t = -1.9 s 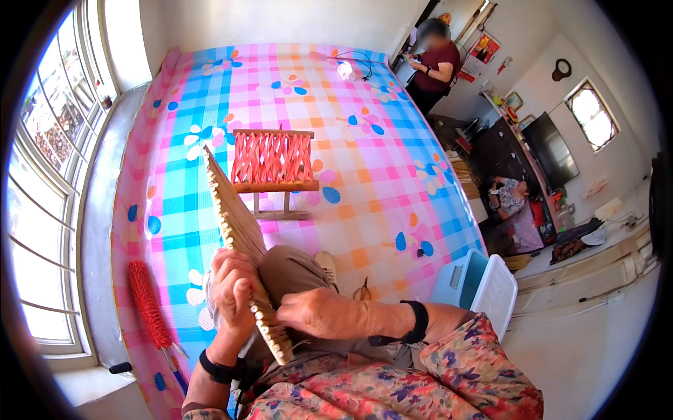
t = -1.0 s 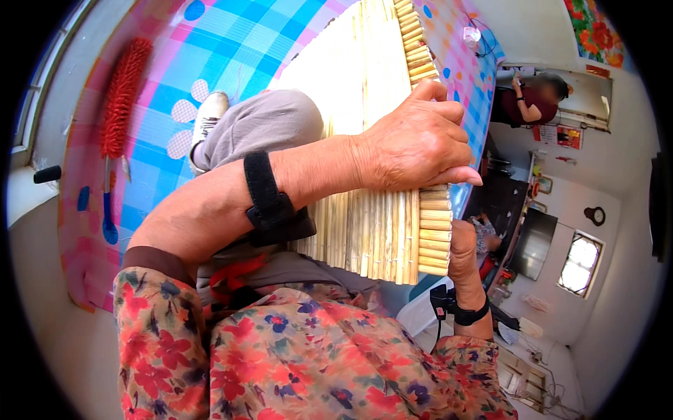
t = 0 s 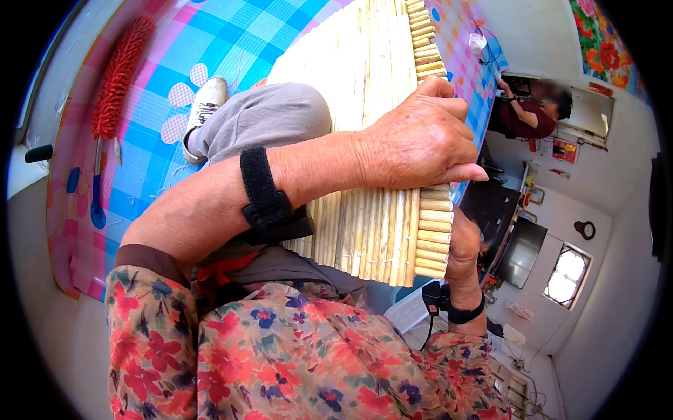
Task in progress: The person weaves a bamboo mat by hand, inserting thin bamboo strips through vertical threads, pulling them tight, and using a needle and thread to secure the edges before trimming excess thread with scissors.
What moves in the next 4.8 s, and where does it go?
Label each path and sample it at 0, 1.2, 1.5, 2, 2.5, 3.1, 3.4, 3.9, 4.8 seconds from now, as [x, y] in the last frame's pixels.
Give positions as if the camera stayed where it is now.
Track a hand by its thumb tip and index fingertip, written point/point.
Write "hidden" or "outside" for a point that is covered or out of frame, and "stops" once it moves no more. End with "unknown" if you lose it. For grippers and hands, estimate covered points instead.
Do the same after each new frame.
woven bamboo mat: [365, 121] [383, 127] [385, 124] [382, 125] [379, 126] [377, 121] [373, 120] [367, 123] [376, 122]
left hand: [473, 179]/[451, 164] [487, 188]/[464, 171] [485, 184]/[463, 169] [481, 178]/[458, 166] [478, 177]/[458, 166] [475, 173]/[453, 162] [475, 180]/[447, 162] [473, 189]/[444, 171] [476, 184]/[451, 167]
right hand: [416, 235]/[415, 214] [432, 242]/[434, 236] [434, 240]/[436, 235] [428, 241]/[431, 232] [426, 239]/[429, 230] [421, 229]/[417, 214] [422, 226]/[419, 210] [414, 231]/[414, 209] [420, 226]/[422, 203]

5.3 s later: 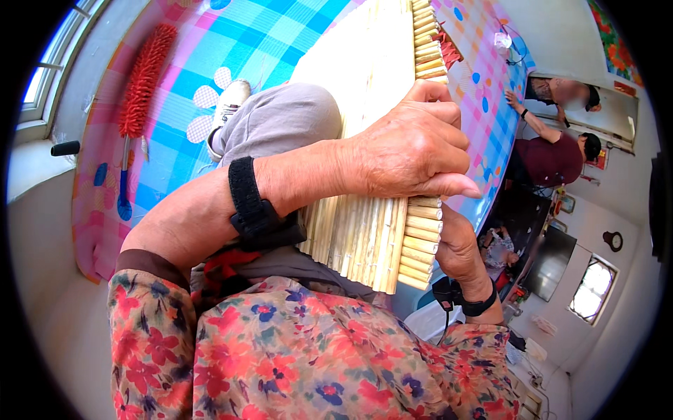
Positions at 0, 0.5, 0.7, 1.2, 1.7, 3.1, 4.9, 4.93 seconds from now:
woven bamboo mat: [368, 118] [421, 107] [430, 105] [463, 108] [539, 140] [476, 132] [321, 127] [321, 128]
needle with white thread: hidden hidden hidden hidden [482, 216] [437, 206] hidden hidden
left hand: [467, 198]/[438, 174] [509, 235]/[482, 210] [509, 239]/[481, 215] [519, 218]/[488, 209] [567, 177]/[517, 177] [520, 172]/[474, 182] [380, 195]/[379, 179] [379, 196]/[379, 179]
right hand: [413, 241]/[402, 220] [424, 231]/[416, 207] [426, 228]/[419, 204] [446, 240]/[443, 234] [485, 220]/[488, 209] [439, 225]/[441, 209] [356, 242]/[350, 225] [356, 242]/[350, 224]

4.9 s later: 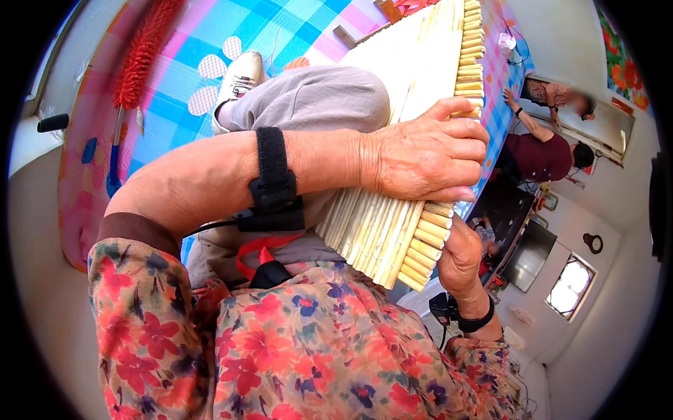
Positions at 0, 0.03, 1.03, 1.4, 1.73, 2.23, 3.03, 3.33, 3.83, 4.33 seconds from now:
woven bamboo mat: [410, 121] [409, 122] [408, 128] [412, 127] [411, 129] [414, 128] [427, 134] [430, 135] [432, 137] [435, 133]
left hand: [466, 198]/[466, 182] [465, 198]/[466, 183] [470, 209]/[451, 194] [470, 208]/[452, 194] [469, 208]/[450, 194] [471, 207]/[452, 195] [481, 212]/[466, 199] [485, 213]/[468, 202] [487, 215]/[471, 204] [491, 213]/[473, 201]
right hand: [426, 237]/[420, 220] [426, 237]/[420, 220] [427, 243]/[428, 236] [423, 241]/[424, 232] [424, 240]/[421, 226] [425, 237]/[423, 220] [434, 239]/[428, 222] [436, 244]/[433, 226] [439, 241]/[438, 224] [442, 241]/[436, 225]

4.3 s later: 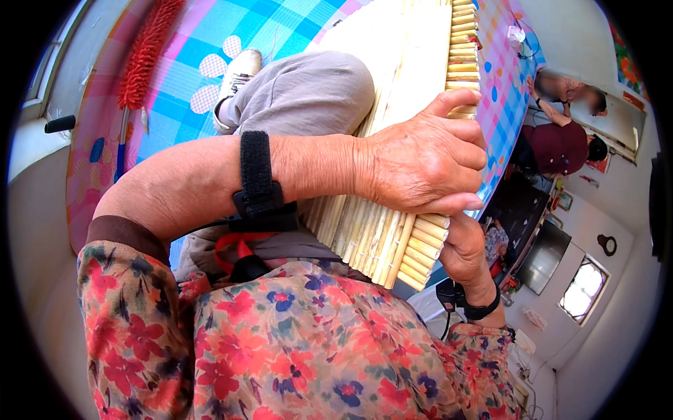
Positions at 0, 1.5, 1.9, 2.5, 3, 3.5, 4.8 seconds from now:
woven bamboo mat: [402, 111] [570, 150] [531, 147] [522, 147] [524, 149] [537, 152] [360, 104]
needle with white thread: hidden [513, 205] [489, 206] [488, 214] [490, 215] [487, 231] hidden
left hand: [475, 203]/[453, 190] [585, 226]/[538, 199] [559, 202]/[515, 170] [544, 195]/[504, 163] [544, 196]/[506, 164] [544, 201]/[515, 170] [418, 190]/[415, 171]
right hand: [424, 238]/[415, 219] [514, 228]/[515, 221] [485, 223]/[491, 209] [480, 230]/[493, 213] [483, 231]/[494, 215] [495, 242]/[494, 239] [406, 249]/[400, 238]

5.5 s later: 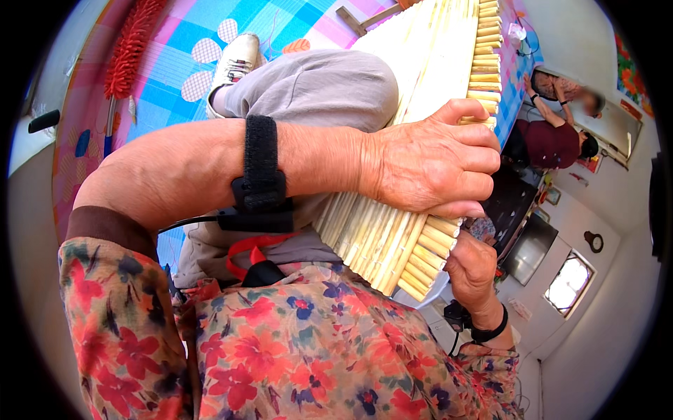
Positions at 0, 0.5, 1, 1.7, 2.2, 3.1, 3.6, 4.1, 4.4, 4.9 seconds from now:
woven bamboo mat: [423, 118] [424, 117] [419, 116] [482, 190] [615, 346] hidden hidden hidden hidden hidden
left hand: [471, 218]/[468, 194] [471, 215]/[470, 193] [465, 215]/[463, 194] [521, 254]/[528, 241] unknown
right hand: [436, 253]/[437, 245] [431, 249]/[430, 235] [424, 241]/[417, 219] [450, 313]/[478, 273] [597, 356]/[618, 326] unknown

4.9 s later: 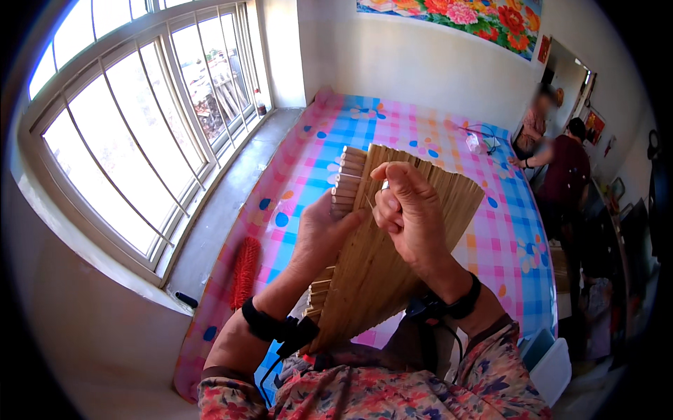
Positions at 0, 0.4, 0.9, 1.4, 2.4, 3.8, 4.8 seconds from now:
woven bamboo mat: [381, 244] [395, 241] [410, 206] [390, 166] [397, 235] [413, 228] [398, 222]
needle with white thread: [383, 187] [404, 205] [396, 207] hidden hidden hidden hidden
left hand: [363, 214]/[355, 199] [372, 215]/[365, 196] [357, 200]/[349, 178] [302, 172]/[300, 163] [329, 237]/[327, 233] [365, 236]/[362, 222] [346, 233]/[348, 227]
right hand: [398, 168]/[378, 176] [437, 189]/[420, 185] [448, 236]/[435, 224] [462, 275]/[450, 270] [464, 285]/[459, 280] [443, 324]/[448, 320] [456, 319]/[457, 320]

